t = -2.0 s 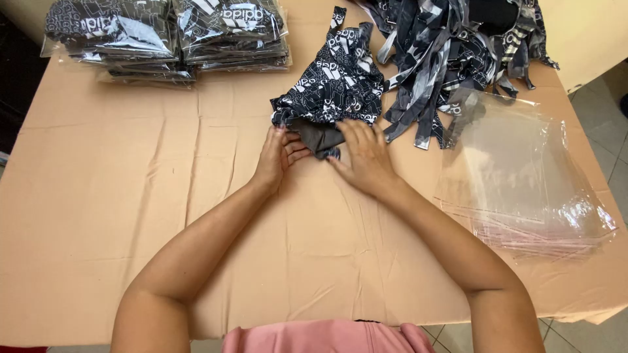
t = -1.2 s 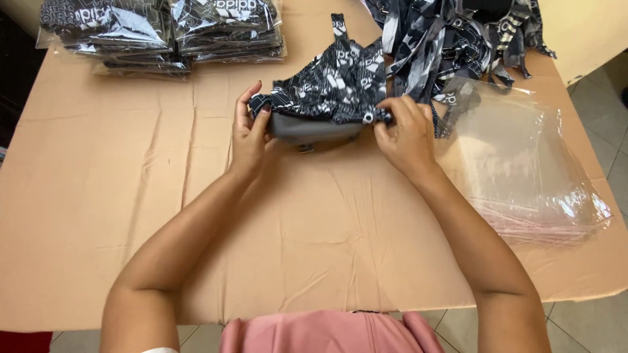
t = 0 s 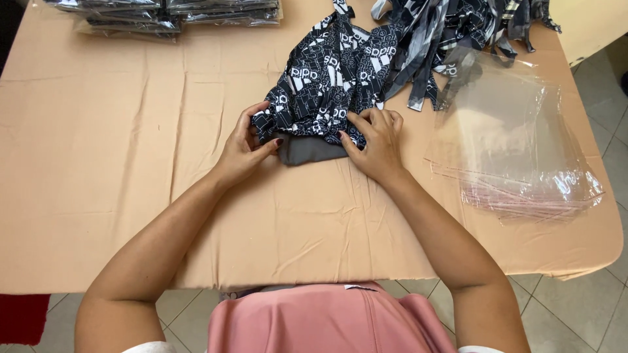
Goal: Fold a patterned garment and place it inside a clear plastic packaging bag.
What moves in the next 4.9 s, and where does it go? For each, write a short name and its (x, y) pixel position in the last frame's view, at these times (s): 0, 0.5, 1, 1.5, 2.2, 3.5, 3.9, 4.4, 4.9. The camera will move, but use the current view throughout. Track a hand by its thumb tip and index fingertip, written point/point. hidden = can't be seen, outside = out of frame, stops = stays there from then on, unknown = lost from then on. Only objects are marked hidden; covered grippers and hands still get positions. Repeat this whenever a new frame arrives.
black and white adidas-print garment with straps: (327, 90) (328, 92) (327, 94) (327, 93) (334, 93) (336, 94) (341, 101) stops
left hand: (278, 141)/(266, 101) (279, 141)/(270, 105) (279, 141)/(271, 105) (276, 140)/(268, 102) (269, 148)/(266, 107) (273, 100)/(270, 114) (284, 121)/(299, 112) (301, 120)/(302, 126) (328, 149)/(342, 128)
right hand: (341, 134)/(347, 116) (344, 138)/(346, 120) (345, 139)/(348, 126) (348, 141)/(353, 132) (375, 122)/(378, 113) (370, 128)/(367, 122) (371, 156)/(361, 118) (367, 135)/(373, 103) (359, 138)/(367, 109)

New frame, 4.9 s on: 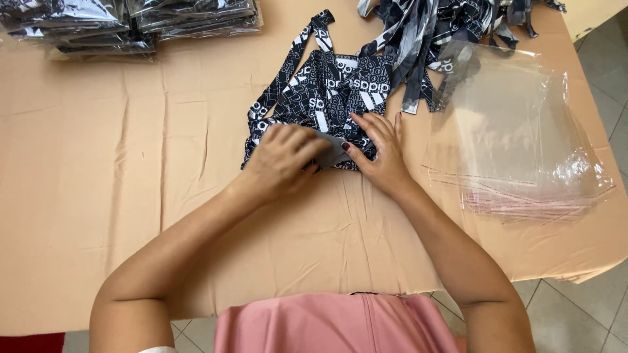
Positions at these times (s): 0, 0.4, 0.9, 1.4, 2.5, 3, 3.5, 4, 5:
black and white adidas-print garment with straps: (326, 108) (325, 107) (322, 107) (317, 110) (305, 172) (307, 171) (313, 175) (319, 174) (309, 181)
left hand: (315, 164)/(326, 142) (296, 161)/(325, 152) (310, 145)/(308, 141) (345, 192)/(321, 145) (267, 96)/(273, 82) (266, 109)/(263, 74) (306, 90)/(319, 85) (308, 91)/(316, 81) (296, 78)/(300, 73)
right hand: (346, 148)/(353, 117) (347, 147)/(353, 115) (343, 161)/(362, 103) (330, 161)/(322, 144) (374, 120)/(372, 127) (344, 126)/(344, 110) (369, 102)/(363, 86) (341, 34)/(341, 8) (327, 97)/(329, 71)

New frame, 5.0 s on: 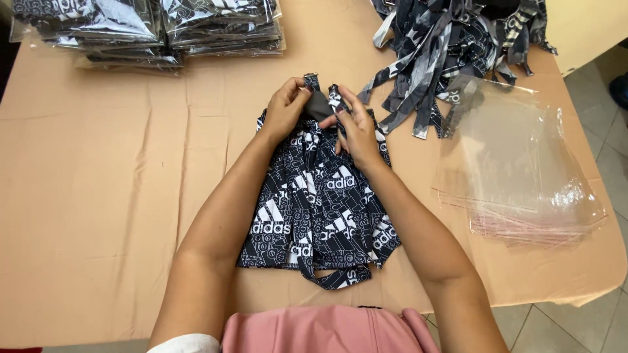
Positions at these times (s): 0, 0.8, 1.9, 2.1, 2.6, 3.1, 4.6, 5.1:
left hand: (309, 91)/(313, 87) (308, 90)/(309, 76) (312, 86)/(316, 75) (326, 91)/(328, 77) (325, 95)/(326, 84) (327, 100)/(329, 87) (334, 109)/(336, 97) (331, 110)/(336, 99)
right hand: (339, 111)/(342, 87) (326, 140)/(334, 135) (338, 97)/(334, 95) (336, 101)/(336, 94) (335, 97)/(333, 99) (337, 94)/(340, 91) stops

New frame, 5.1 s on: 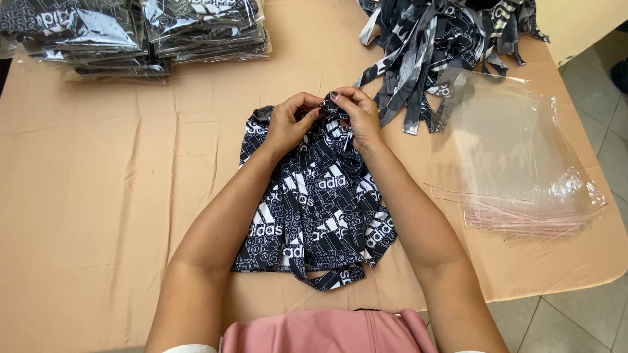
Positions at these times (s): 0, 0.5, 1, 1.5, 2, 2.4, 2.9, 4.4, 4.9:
left hand: (322, 112)/(327, 101) (314, 106)/(319, 96) (317, 105)/(316, 89) (318, 104)/(318, 91) (316, 102)/(318, 96) (317, 106)/(319, 100) (311, 103)/(315, 96) (316, 104)/(319, 102) (309, 100)/(311, 96)
right hand: (332, 94)/(334, 92) (336, 91)/(337, 84) (323, 102)/(329, 89) (320, 103)/(326, 93) (323, 101)/(325, 95) (330, 101)/(332, 109) (320, 113)/(323, 109) (327, 103)/(329, 110) (321, 108)/(324, 108)

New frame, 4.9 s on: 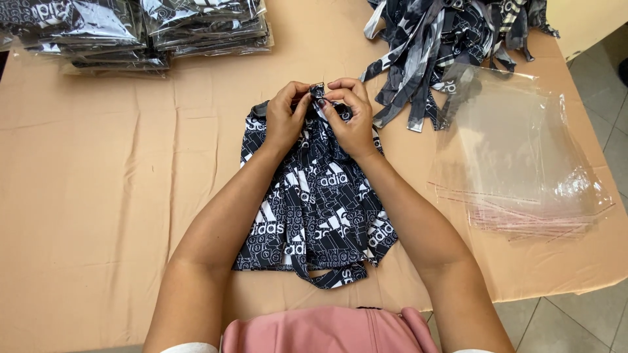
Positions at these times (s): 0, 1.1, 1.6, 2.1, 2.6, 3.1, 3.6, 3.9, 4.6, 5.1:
left hand: (309, 94)/(311, 89) (317, 100)/(321, 95) (319, 109)/(325, 102) (322, 111)/(325, 104) (319, 108)/(321, 104) (319, 110)/(320, 107) (317, 111)/(318, 108) (320, 110)/(321, 104) (324, 114)/(325, 108) (296, 88)/(299, 72)
right hand: (322, 102)/(325, 102) (325, 93)/(336, 88) (327, 100)/(327, 95) (334, 96)/(334, 89) (334, 93)/(334, 89) (331, 100)/(335, 86) (334, 95)/(335, 79) (338, 95)/(344, 75) (337, 95)/(345, 78) (351, 87)/(352, 78)

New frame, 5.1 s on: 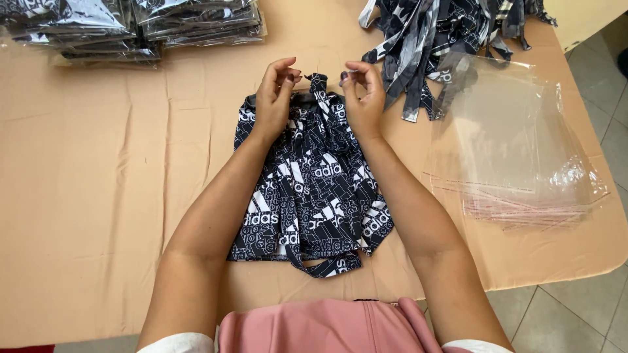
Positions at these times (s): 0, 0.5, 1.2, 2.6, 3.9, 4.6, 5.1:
left hand: (291, 77)/(293, 61) (255, 112)/(269, 98) (264, 104)/(267, 102) (271, 110)/(277, 101) (281, 126)/(283, 120) (283, 63)/(281, 63) (274, 56)/(277, 56)
right hand: (346, 75)/(347, 66) (336, 81)/(332, 80) (333, 82)/(331, 82) (300, 111)/(294, 86) (437, 11)/(385, 40) (287, 125)/(283, 125) (299, 120)/(294, 118)

